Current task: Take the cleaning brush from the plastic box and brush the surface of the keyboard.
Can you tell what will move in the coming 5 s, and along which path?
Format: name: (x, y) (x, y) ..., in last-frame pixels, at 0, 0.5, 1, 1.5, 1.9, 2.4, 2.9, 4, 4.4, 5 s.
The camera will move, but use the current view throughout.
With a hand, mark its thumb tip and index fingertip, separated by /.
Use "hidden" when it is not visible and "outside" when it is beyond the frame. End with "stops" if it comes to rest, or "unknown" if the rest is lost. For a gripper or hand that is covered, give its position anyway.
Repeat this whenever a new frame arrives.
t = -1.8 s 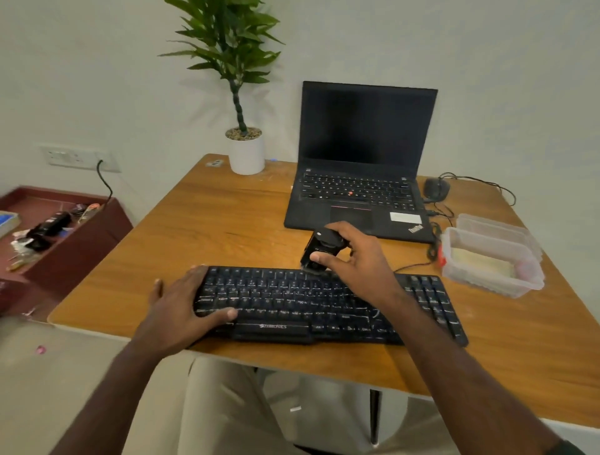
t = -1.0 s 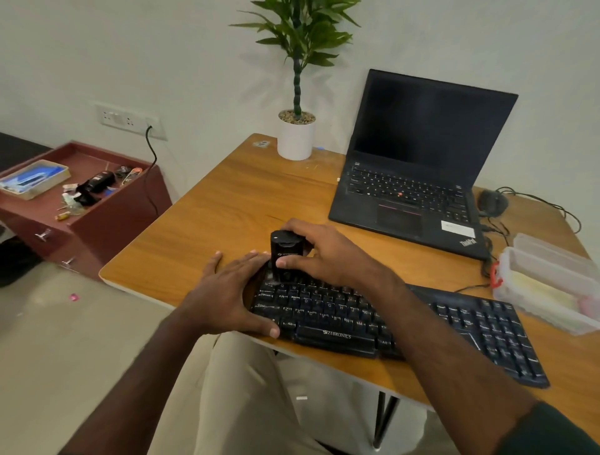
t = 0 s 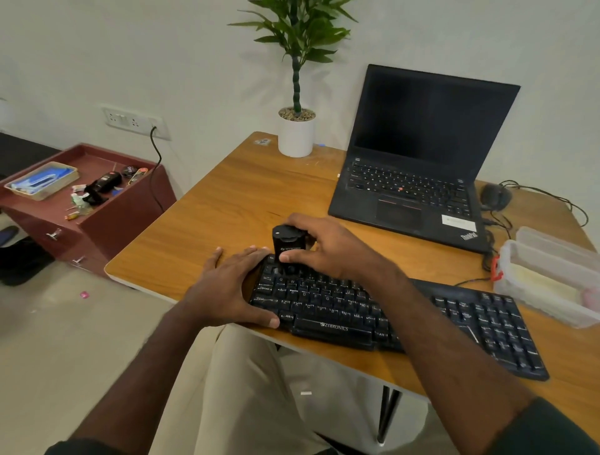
black cleaning brush: (290, 248) (295, 246) (316, 235) (295, 248) (367, 249) (385, 258) (397, 261) (436, 268) (433, 271) (457, 267)
left hand: (278, 322)/(268, 246) (278, 321)/(270, 245) (279, 322)/(269, 245) (279, 321)/(269, 245) (279, 322)/(270, 245) (279, 321)/(269, 246) (279, 322)/(271, 245) (382, 352)/(371, 263) stops
right hand: (282, 253)/(280, 233) (286, 250)/(288, 228) (307, 241)/(309, 220) (288, 252)/(286, 232) (356, 252)/(354, 231) (373, 261)/(370, 240) (385, 264)/(381, 244) (423, 272)/(421, 249) (419, 274)/(417, 250) (443, 264)/(452, 242)

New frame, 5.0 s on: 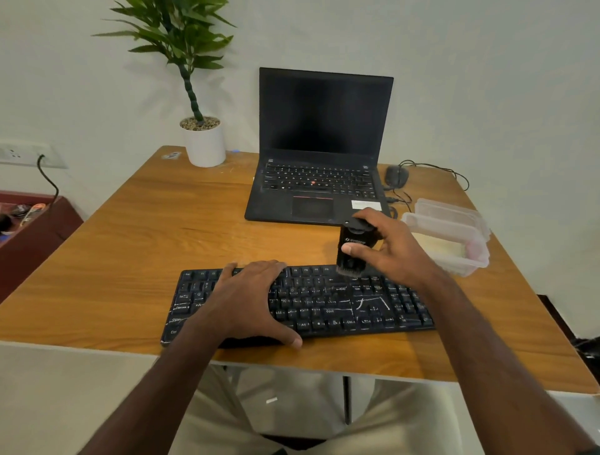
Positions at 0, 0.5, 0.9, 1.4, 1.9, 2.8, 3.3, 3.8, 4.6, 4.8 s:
black cleaning brush: (355, 247) (362, 246) (347, 247) (362, 247) (367, 236) (360, 246) (347, 243) (345, 244) (384, 252) (400, 245)
black external keyboard: (303, 302) (293, 292) (293, 291) (292, 291) (292, 290) (292, 291) (292, 291) (289, 291) (274, 286) (273, 287)
left hand: (303, 342)/(286, 258) (285, 328)/(275, 249) (330, 326)/(310, 249) (329, 326)/(311, 250) (329, 326)/(311, 251) (329, 326)/(310, 250) (329, 327)/(311, 252) (326, 327)/(311, 253) (308, 323)/(295, 247) (308, 323)/(296, 247)
right hand: (344, 246)/(348, 225) (349, 249)/(352, 227) (336, 254)/(336, 230) (356, 253)/(355, 230) (360, 243)/(362, 219) (353, 253)/(352, 231) (340, 250)/(338, 227) (338, 251)/(336, 228) (378, 260)/(373, 235) (394, 251)/(391, 227)

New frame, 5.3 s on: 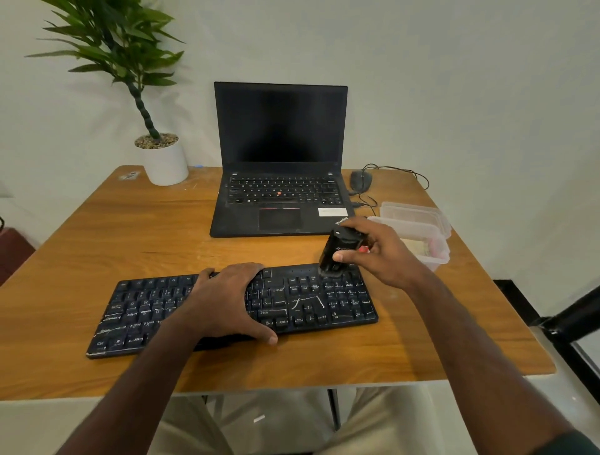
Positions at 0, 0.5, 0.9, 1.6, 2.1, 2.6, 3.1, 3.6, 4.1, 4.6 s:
black cleaning brush: (339, 250) (335, 248) (352, 256) (362, 253) (330, 248) (279, 265) (156, 288) (123, 295) (136, 295) (136, 293)
black external keyboard: (242, 306) (242, 306) (241, 306) (241, 306) (242, 307) (256, 315) (255, 317) (252, 320) (254, 320) (257, 318)
left hand: (279, 339)/(263, 261) (279, 339)/(263, 261) (278, 340)/(264, 261) (279, 339)/(263, 261) (280, 340)/(263, 263) (220, 329)/(200, 258) (125, 381)/(120, 290) (126, 377)/(120, 291) (128, 375)/(120, 290) (130, 373)/(121, 291)
right hand: (335, 256)/(335, 234) (328, 254)/(327, 233) (348, 263)/(343, 240) (356, 257)/(356, 235) (323, 255)/(323, 232) (273, 271)/(273, 249) (147, 296)/(146, 272) (111, 303)/(105, 286) (124, 303)/(119, 288) (122, 301)/(117, 283)

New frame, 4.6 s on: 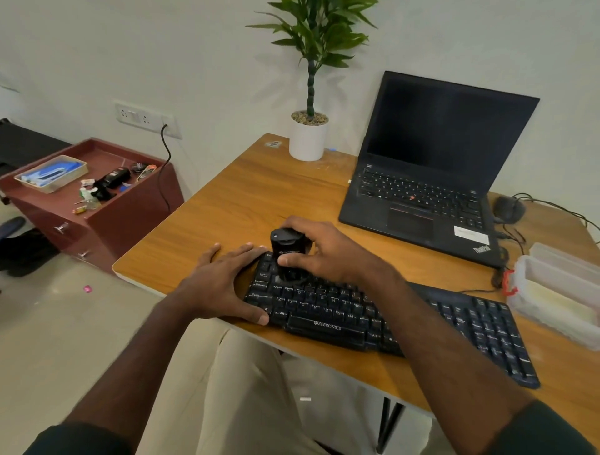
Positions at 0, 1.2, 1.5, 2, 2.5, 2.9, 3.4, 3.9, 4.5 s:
black cleaning brush: (290, 253) (299, 253) (341, 256) (360, 267) (356, 267) (353, 263) (381, 262) (418, 265) (443, 285)
left hand: (267, 319)/(265, 244) (267, 320)/(267, 244) (268, 319)/(267, 244) (268, 319)/(267, 244) (267, 318)/(266, 245) (267, 319)/(267, 244) (268, 319)/(268, 244) (283, 323)/(277, 242) (377, 357)/(368, 265)
right hand: (279, 256)/(277, 239) (288, 259)/(286, 241) (327, 258)/(329, 244) (348, 273)/(346, 259) (344, 271)/(341, 255) (344, 265)/(342, 248) (370, 263)/(371, 249) (405, 264)/(406, 250) (427, 287)/(424, 269)

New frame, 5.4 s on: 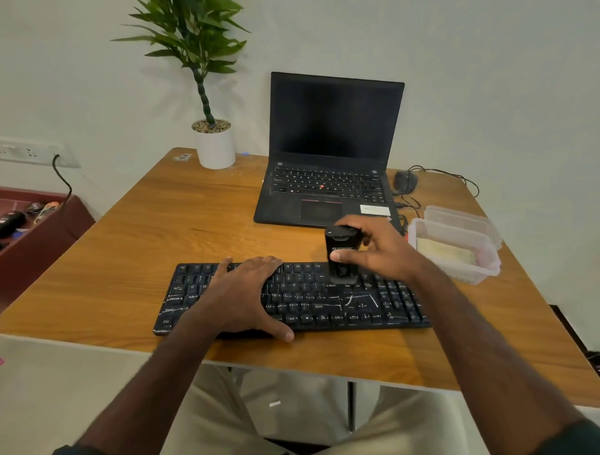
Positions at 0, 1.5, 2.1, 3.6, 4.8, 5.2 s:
black cleaning brush: (343, 252) (351, 259) (371, 266) (387, 255) (413, 257) (406, 254)
black external keyboard: (296, 296) (299, 300) (296, 300) (284, 290) (277, 291) (278, 291)
left hand: (295, 336)/(281, 254) (354, 336)/(339, 263) (351, 334)/(334, 256) (336, 324)/(324, 249) (331, 325)/(320, 251) (331, 326)/(319, 251)
right hand: (333, 255)/(329, 239) (341, 263)/(338, 243) (361, 271)/(358, 251) (377, 262)/(375, 243) (402, 260)/(405, 241) (395, 256)/(398, 237)

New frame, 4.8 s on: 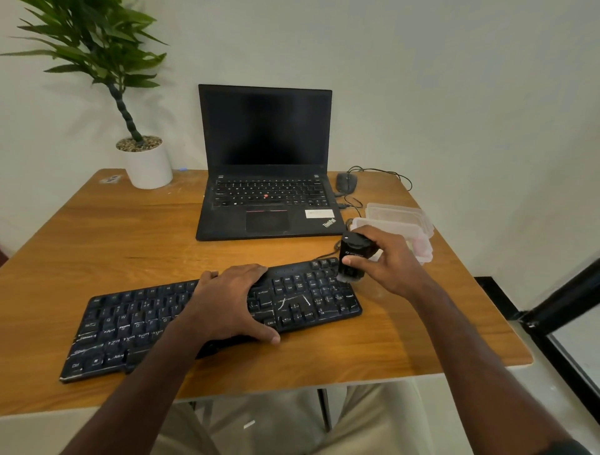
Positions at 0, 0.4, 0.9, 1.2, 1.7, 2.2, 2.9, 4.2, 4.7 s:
black cleaning brush: (354, 256) (347, 255) (320, 260) (350, 253) (318, 259) (325, 253) (348, 250) (89, 323) (95, 329)
black external keyboard: (225, 311) (226, 311) (225, 312) (224, 311) (225, 312) (225, 311) (228, 312) (249, 313) (251, 313)
left hand: (283, 337)/(266, 262) (282, 338)/(266, 262) (282, 338)/(266, 262) (282, 338)/(266, 261) (283, 337)/(266, 262) (282, 337)/(266, 262) (287, 336)/(267, 263) (130, 386)/(125, 309) (132, 382)/(121, 305)
right hand: (345, 260)/(345, 242) (337, 258)/(338, 238) (314, 264)/(310, 246) (341, 257)/(340, 238) (310, 264)/(309, 243) (319, 258)/(317, 235) (337, 254)/(341, 232) (72, 337)/(75, 303) (84, 343)/(76, 313)

